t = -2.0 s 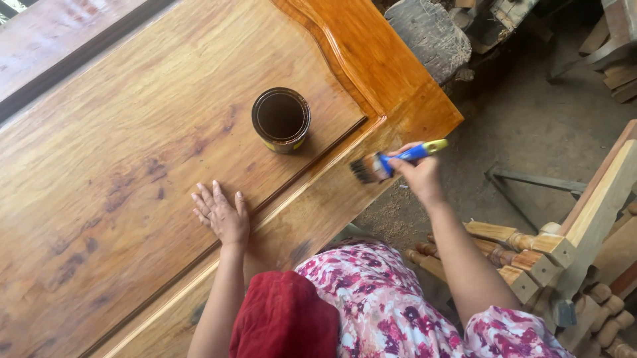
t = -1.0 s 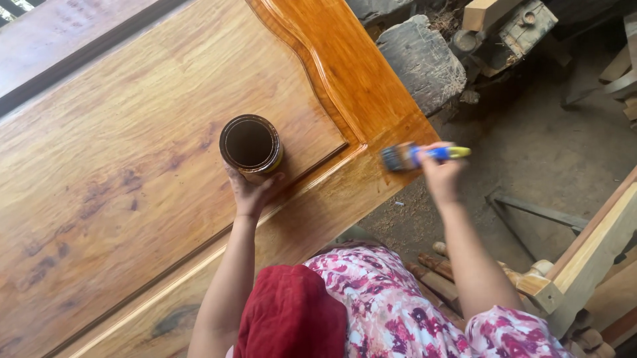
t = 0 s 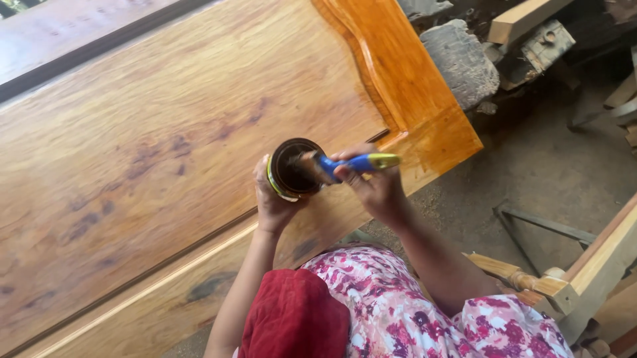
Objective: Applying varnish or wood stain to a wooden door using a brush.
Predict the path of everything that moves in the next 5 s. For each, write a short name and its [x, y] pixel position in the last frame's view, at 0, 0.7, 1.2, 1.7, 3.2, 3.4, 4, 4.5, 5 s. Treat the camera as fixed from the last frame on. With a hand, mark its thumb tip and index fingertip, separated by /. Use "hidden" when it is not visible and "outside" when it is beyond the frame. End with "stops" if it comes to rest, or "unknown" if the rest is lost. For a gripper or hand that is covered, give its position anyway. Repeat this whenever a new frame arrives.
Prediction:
open varnish can with yellow label: [295, 169] [275, 216] [285, 224] [286, 225] [201, 186] [196, 188] [202, 177] stops
paintbrush with blue and yellow handle: [343, 164] [282, 231] [300, 236] [286, 251] [380, 186] [426, 157] [346, 185] [373, 143] [347, 140]
left hand: [309, 191]/[265, 159] [286, 239]/[242, 209] [292, 247]/[247, 222] [289, 253]/[248, 225] [231, 205]/[171, 199] [230, 208]/[170, 197] [193, 235]/[155, 242] [190, 237]/[156, 241] [185, 241]/[157, 243]
right hand: [341, 168]/[344, 157] [275, 241]/[274, 230] [292, 245]/[297, 234] [286, 260]/[289, 245] [384, 181]/[385, 182] [422, 151]/[428, 152] [348, 179]/[352, 184] [370, 142]/[375, 146] [339, 143]/[342, 141]

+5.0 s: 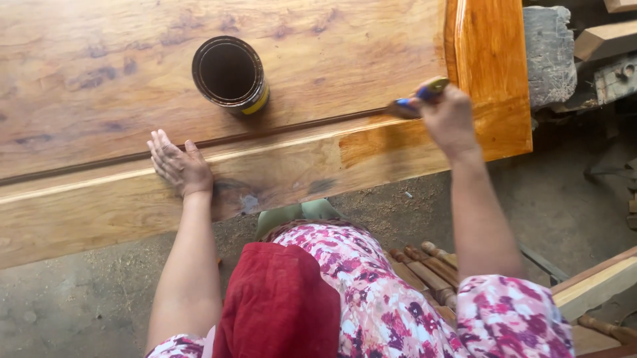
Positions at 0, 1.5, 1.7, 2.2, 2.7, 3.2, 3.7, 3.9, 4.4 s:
paintbrush with blue and yellow handle: [418, 98] [357, 135] [436, 110] [354, 133] [442, 92] [410, 112] [485, 90] [467, 82] [452, 68]
right hand: [409, 99]/[412, 98] [358, 140]/[361, 138] [435, 114]/[443, 112] [349, 137]/[351, 131] [440, 87]/[443, 83] [414, 108]/[417, 107] [482, 87]/[491, 85] [464, 79]/[478, 79] [445, 71]/[459, 66]

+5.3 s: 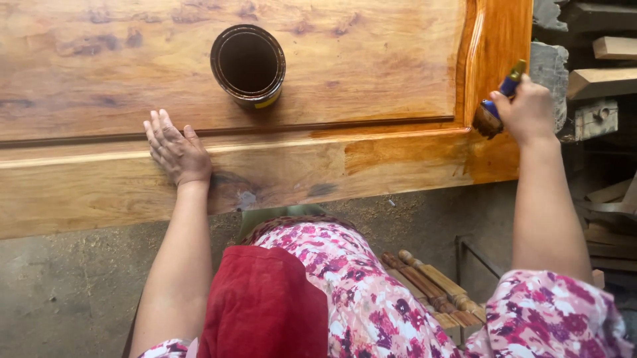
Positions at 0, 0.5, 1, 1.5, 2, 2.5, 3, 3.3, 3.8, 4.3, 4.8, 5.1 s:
open varnish can with yellow label: [248, 66] [248, 66] [248, 66] [248, 66] [242, 64] [236, 59] [298, 95] [324, 124] [325, 141] [325, 135] [336, 136] [337, 136]
paintbrush with blue and yellow handle: [499, 100] [518, 139] [415, 169] [476, 154] [487, 155] [487, 183] [385, 177] [427, 186] [339, 159] [365, 156] [363, 189] [386, 186]
left hand: [189, 125]/[159, 108] [187, 121]/[159, 104] [187, 117]/[160, 101] [242, 121]/[191, 88] [275, 105]/[216, 56] [268, 94]/[214, 44] [306, 131]/[273, 71] [313, 150]/[305, 89] [318, 168]/[309, 106] [310, 162]/[305, 101] [317, 159]/[319, 103] [318, 160]/[317, 103]
right hand: [491, 94]/[507, 96] [506, 136]/[509, 140] [423, 168]/[425, 170] [470, 158]/[472, 160] [478, 157]/[483, 159] [493, 180]/[494, 184] [385, 180]/[388, 182] [429, 185]/[433, 185] [325, 157]/[338, 147] [355, 161]/[373, 153] [355, 193]/[356, 188] [380, 195]/[388, 187]

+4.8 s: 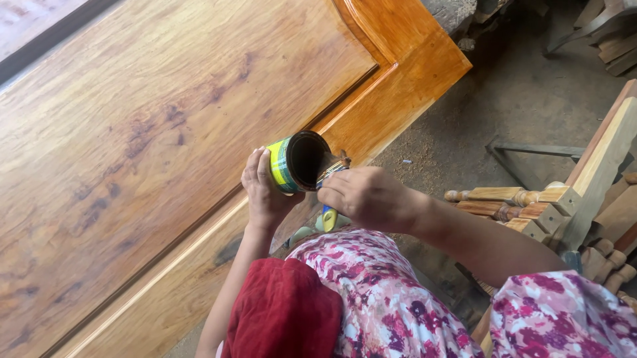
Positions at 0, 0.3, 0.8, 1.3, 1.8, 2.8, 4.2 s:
open varnish can with yellow label: [299, 162] [299, 162] [280, 166] [267, 174] [266, 177] [258, 193] [260, 196]
paintbrush with blue and yellow handle: [331, 192] [347, 177] [414, 146] [459, 102] [388, 145] [371, 140] [513, 49]
left hand: [301, 187]/[267, 151] [302, 187]/[265, 152] [300, 188]/[250, 159] [295, 191]/[244, 168] [300, 193]/[242, 176] [296, 204]/[239, 195] [299, 203]/[237, 197]
right hand: [329, 199]/[326, 195] [347, 187]/[349, 177] [434, 135]/[429, 141] [466, 94]/[475, 94] [385, 152]/[393, 150] [368, 149]/[371, 145] [513, 40]/[523, 37]

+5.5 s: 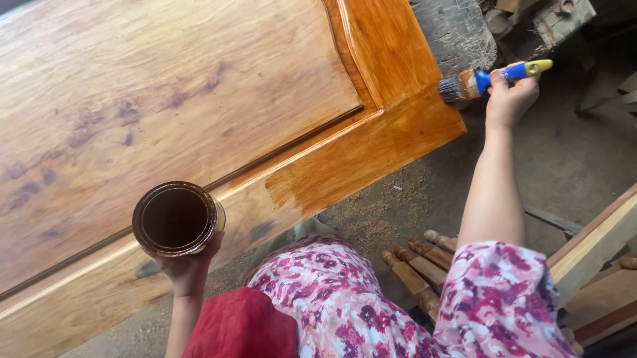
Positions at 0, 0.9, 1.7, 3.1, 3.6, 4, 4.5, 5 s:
open varnish can with yellow label: [178, 221] [183, 217] [179, 223] [173, 228] [162, 235] [144, 252] [159, 244] [160, 247]
paintbrush with blue and yellow handle: [493, 79] [510, 123] [494, 101] [398, 160] [388, 161] [405, 146] [358, 169] [294, 196]
left hand: [221, 233]/[149, 219] [223, 228]/[167, 209] [220, 235]/[157, 218] [217, 237]/[168, 220] [203, 247]/[145, 231] [189, 263]/[127, 246] [199, 260]/[138, 244] [199, 262]/[138, 247]
right hand: [496, 66]/[510, 64] [513, 112]/[526, 112] [498, 89]/[511, 88] [395, 162]/[402, 162] [391, 154]/[396, 156] [397, 150]/[403, 150] [362, 163]/[367, 167] [291, 201]/[295, 197]

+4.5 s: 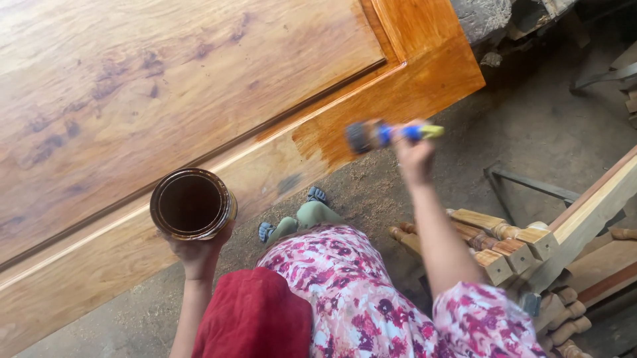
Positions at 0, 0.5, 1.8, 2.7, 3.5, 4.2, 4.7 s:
open varnish can with yellow label: [193, 205] [193, 207] [187, 215] [153, 243] [128, 249] [123, 175] [121, 140]
paintbrush with blue and yellow handle: [393, 134] [332, 158] [434, 126] [278, 201] [103, 264] [100, 167] [105, 135]
left hand: [232, 223]/[172, 203] [232, 225]/[172, 206] [225, 233]/[165, 214] [192, 256]/[111, 248] [162, 264]/[74, 256] [161, 193]/[69, 181] [155, 163]/[65, 140]
right hand: [398, 128]/[403, 132] [328, 164]/[333, 159] [438, 119]/[444, 119] [294, 198]/[296, 186] [100, 270]/[90, 258] [104, 178]/[91, 167] [99, 150]/[90, 138]

